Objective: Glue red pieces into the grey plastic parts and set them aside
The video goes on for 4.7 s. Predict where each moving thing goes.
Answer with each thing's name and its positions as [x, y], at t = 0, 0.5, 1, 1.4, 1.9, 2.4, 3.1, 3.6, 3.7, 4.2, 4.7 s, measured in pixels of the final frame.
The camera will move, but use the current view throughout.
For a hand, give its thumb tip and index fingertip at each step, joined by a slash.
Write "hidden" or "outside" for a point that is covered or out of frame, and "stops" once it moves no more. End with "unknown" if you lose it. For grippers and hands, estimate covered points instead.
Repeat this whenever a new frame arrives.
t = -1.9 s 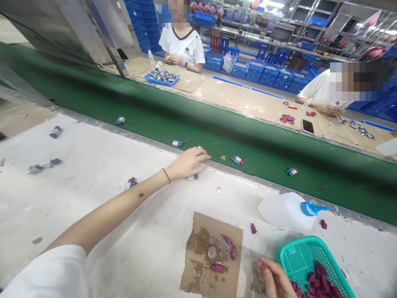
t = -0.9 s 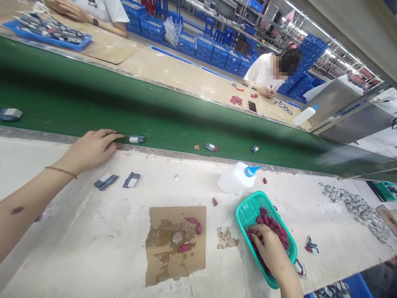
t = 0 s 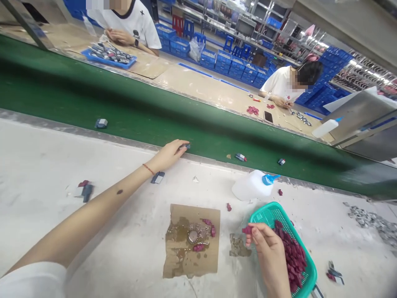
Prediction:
grey plastic part: [185, 147] [173, 200] [167, 208] [167, 208] [161, 210] [169, 218] [173, 226] [177, 205] [174, 177] [183, 145] [183, 145]
grey plastic part: [101, 123] [101, 123] [101, 123] [101, 123] [101, 123] [101, 123] [101, 123] [101, 123] [101, 123] [191, 145] [198, 152]
small red piece: [247, 230] [192, 227] [188, 221] [187, 223] [186, 223] [185, 223] [176, 222] [185, 205] [182, 175] [185, 161] [188, 147]
left hand: [187, 148]/[190, 146] [184, 206]/[185, 204] [180, 214]/[182, 212] [180, 214]/[184, 211] [179, 213]/[181, 203] [182, 223]/[190, 221] [186, 235]/[195, 231] [187, 215]/[195, 208] [180, 181]/[187, 175] [192, 149]/[190, 142] [195, 153]/[201, 154]
right hand: [253, 226]/[247, 228] [204, 220]/[203, 230] [202, 215]/[205, 224] [199, 223]/[199, 227] [194, 228]/[193, 237] [202, 222]/[202, 229] [194, 225]/[195, 234] [211, 222]/[204, 224] [233, 222]/[229, 223] [255, 234]/[251, 231] [262, 227]/[260, 230]

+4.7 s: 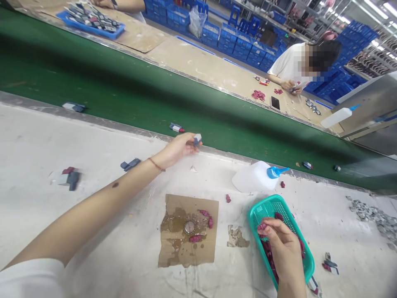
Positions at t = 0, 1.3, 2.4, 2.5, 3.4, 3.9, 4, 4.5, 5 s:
grey plastic part: [197, 140] [153, 204] [170, 220] [168, 222] [140, 127] [151, 129] stops
grey plastic part: [74, 107] [74, 107] [74, 107] [74, 107] [74, 107] [181, 133] [182, 135] [165, 197] [159, 203]
small red piece: [262, 226] hidden [174, 219] [174, 220] [152, 127] [160, 128] stops
small red piece: hidden hidden hidden hidden hidden [265, 231] [255, 228] [235, 227] [213, 225]
left hand: [194, 141]/[201, 143] [176, 206]/[181, 205] [185, 224]/[192, 225] [185, 224]/[192, 225] [151, 128]/[150, 126] [183, 135]/[185, 136] [184, 135]/[186, 140] [182, 202]/[179, 197] [178, 211]/[183, 198]
right hand: [265, 224]/[262, 226] [191, 227]/[188, 233] [190, 222]/[188, 224] [190, 223]/[187, 227] [261, 233]/[258, 235] [270, 223]/[262, 227] [259, 219]/[251, 225] [194, 222]/[193, 229] [187, 223]/[187, 235]

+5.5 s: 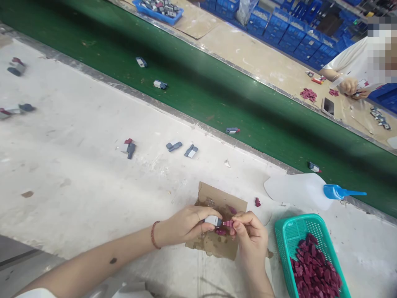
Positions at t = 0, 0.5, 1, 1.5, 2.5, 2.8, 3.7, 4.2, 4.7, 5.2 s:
grey plastic part: [213, 220] [212, 222] [219, 213] [346, 175] stops
grey plastic part: [141, 62] [141, 62] [141, 62] [141, 62] [141, 62] [208, 87] [257, 167] [220, 201] [220, 216] [218, 215]
small red piece: [228, 223] [221, 222] [230, 214] [355, 174] stops
small red piece: hidden hidden hidden hidden [316, 252] [308, 250] hidden hidden [233, 217] [225, 214]
left hand: [214, 226]/[222, 222] [214, 229]/[219, 223] [221, 214]/[229, 203] [204, 112]/[207, 105] [182, 104]/[182, 98] [193, 98]/[195, 87] [225, 166]/[223, 164] [216, 204]/[222, 201] [220, 219]/[222, 216] [219, 219]/[223, 218]
right hand: [234, 218]/[231, 224] [224, 219]/[220, 226] [238, 218]/[231, 217] [294, 252]/[292, 243] [300, 251]/[294, 245] [290, 238]/[277, 237] [225, 216]/[220, 227] [225, 215]/[221, 224] [237, 213]/[231, 219] [228, 214]/[223, 220]

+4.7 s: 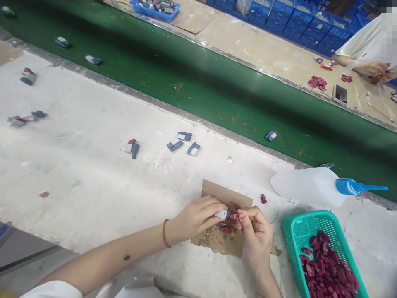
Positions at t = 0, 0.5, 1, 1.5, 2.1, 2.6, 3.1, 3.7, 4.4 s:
grey plastic part: [221, 214] [220, 215] [220, 211] [221, 217] [219, 166] [343, 167] stops
grey plastic part: [93, 60] [93, 60] [93, 60] [93, 60] [93, 60] [93, 60] [161, 85] [190, 109] [210, 201]
small red piece: [234, 216] [227, 216] [230, 211] [227, 212] [225, 165] [349, 169] stops
small red piece: hidden hidden hidden hidden hidden hidden [318, 249] [242, 215] hidden
left hand: [223, 217]/[226, 214] [223, 218]/[227, 216] [226, 215]/[228, 215] [228, 223]/[224, 224] [227, 170]/[221, 165] [215, 116]/[218, 112] [164, 96]/[168, 87] [185, 114]/[188, 117] [217, 209]/[221, 194]
right hand: [241, 211]/[235, 217] [232, 212]/[227, 218] [232, 217]/[229, 202] [220, 220]/[223, 202] [304, 241]/[299, 234] [305, 252]/[299, 250] [313, 246]/[307, 243] [244, 215]/[241, 221] [224, 216]/[221, 227]

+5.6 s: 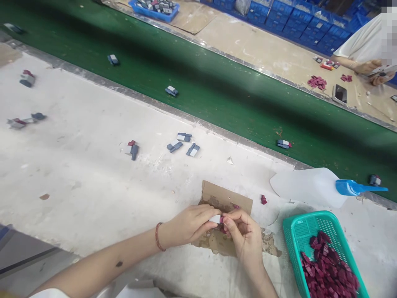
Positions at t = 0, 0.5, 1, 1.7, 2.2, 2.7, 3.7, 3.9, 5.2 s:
grey plastic part: [215, 219] [218, 220] [230, 117] [352, 167] stops
grey plastic part: [171, 91] [171, 91] [171, 91] [211, 114] [231, 180] [211, 201] [215, 213] [215, 216] [233, 228]
small red piece: [222, 220] [224, 220] [237, 118] [360, 171] stops
small red piece: hidden hidden hidden hidden [295, 239] [272, 231] [233, 217] [228, 219] [236, 219]
left hand: [216, 222]/[222, 221] [220, 227]/[224, 223] [222, 122]/[222, 118] [207, 110]/[209, 107] [228, 183]/[228, 173] [217, 203]/[221, 188] [219, 219]/[219, 209] [221, 222]/[221, 214] [234, 232]/[223, 206]
right hand: [224, 215]/[222, 224] [229, 217]/[224, 224] [326, 252]/[317, 243] [313, 257]/[304, 245] [284, 231]/[274, 216] [228, 217]/[223, 219] [240, 213]/[234, 218] [236, 214]/[230, 218] [225, 222]/[228, 214]

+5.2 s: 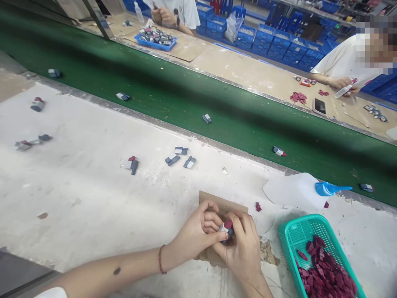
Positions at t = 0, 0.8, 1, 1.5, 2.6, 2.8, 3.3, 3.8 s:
grey plastic part: [226, 232] [205, 129] [210, 131] [225, 137] stops
grey plastic part: [207, 118] [207, 118] [207, 118] [244, 136] [205, 216] [206, 212] [208, 217] [210, 224]
small red piece: [228, 223] [212, 130] [217, 132] [233, 138] stops
small red piece: hidden hidden hidden [303, 254] hidden hidden [221, 228] [220, 226]
left hand: [229, 238]/[218, 214] [203, 127]/[202, 121] [218, 129]/[221, 123] [240, 133]/[240, 136] [212, 223]/[211, 212] [212, 220]/[213, 210] [211, 220]/[215, 222] [213, 228]/[216, 229]
right hand: [221, 230]/[223, 222] [307, 263]/[299, 257] [303, 258]/[296, 256] [308, 249]/[302, 253] [221, 227]/[219, 238] [219, 229]/[217, 240] [224, 228]/[222, 234] [224, 227]/[221, 230]

